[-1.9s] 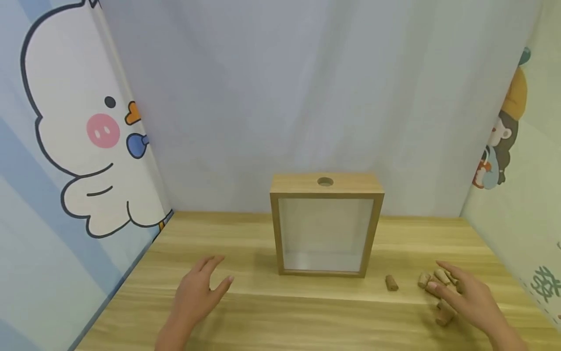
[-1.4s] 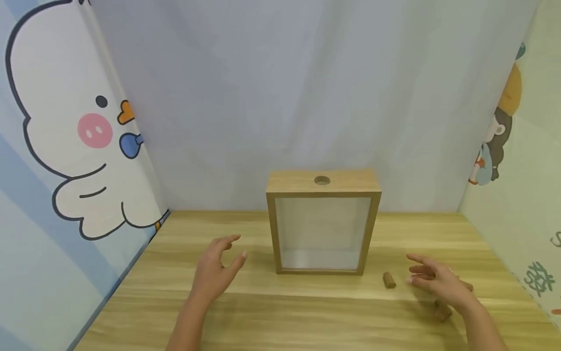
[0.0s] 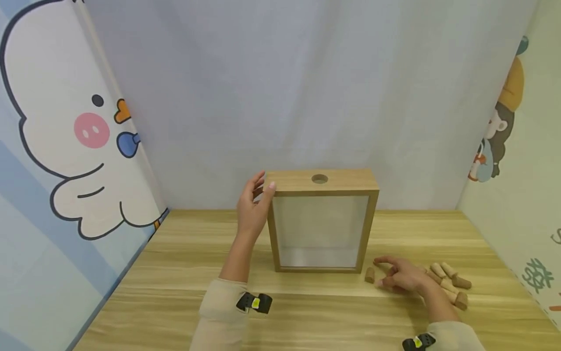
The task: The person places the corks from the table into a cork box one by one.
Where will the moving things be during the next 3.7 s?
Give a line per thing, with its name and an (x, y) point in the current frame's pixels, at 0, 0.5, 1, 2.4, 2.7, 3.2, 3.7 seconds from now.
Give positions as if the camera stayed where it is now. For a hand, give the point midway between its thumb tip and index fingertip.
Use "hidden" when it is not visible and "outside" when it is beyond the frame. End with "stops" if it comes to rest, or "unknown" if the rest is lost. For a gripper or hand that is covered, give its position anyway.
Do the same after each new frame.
tan cork: (370, 275) (369, 273) (382, 265) (348, 166) (327, 167) (315, 174) (307, 234)
right hand: (366, 267) (359, 267) (370, 260) (338, 167) (323, 168) (312, 171) (334, 178)

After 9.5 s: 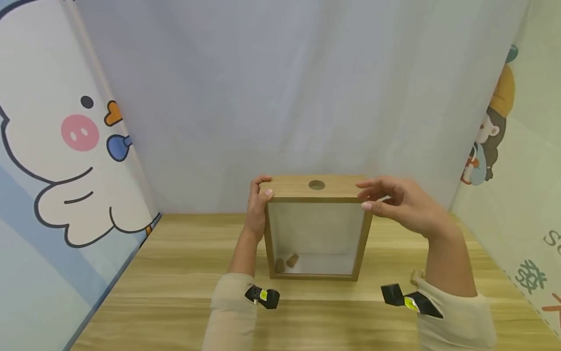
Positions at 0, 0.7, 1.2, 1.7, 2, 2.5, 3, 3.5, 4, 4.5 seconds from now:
tan cork: (439, 303) (439, 303) (439, 303) (439, 303) (437, 303) (425, 302) (425, 294) (398, 274) (384, 229) (361, 192)
right hand: (353, 196) (401, 243) (429, 270) (438, 289) (429, 291) (414, 294) (413, 287) (385, 266) (373, 228) (353, 192)

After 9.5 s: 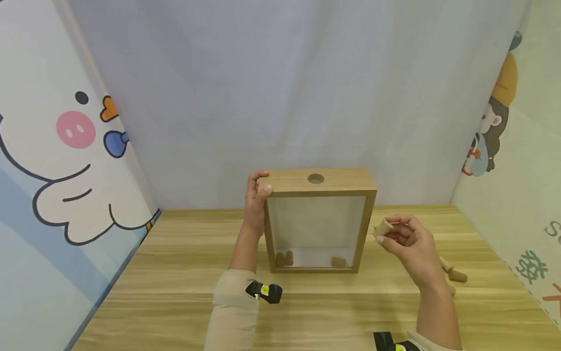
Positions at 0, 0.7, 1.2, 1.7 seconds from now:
tan cork: (383, 229) (355, 173) (325, 156) (318, 170)
right hand: (373, 226) (344, 174) (316, 159) (312, 170)

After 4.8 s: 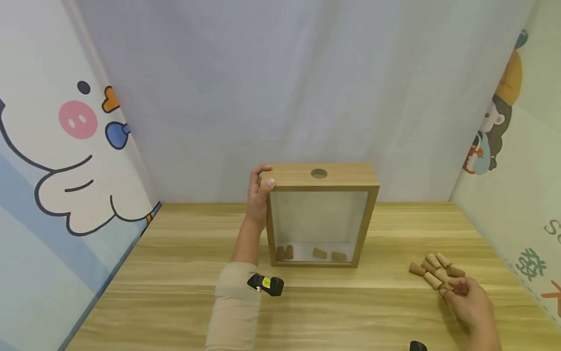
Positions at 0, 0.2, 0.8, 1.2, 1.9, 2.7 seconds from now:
tan cork: (446, 290) (448, 288) (407, 248) (392, 216) (359, 167) (320, 162)
right hand: (432, 277) (434, 276) (395, 240) (383, 211) (351, 166) (313, 160)

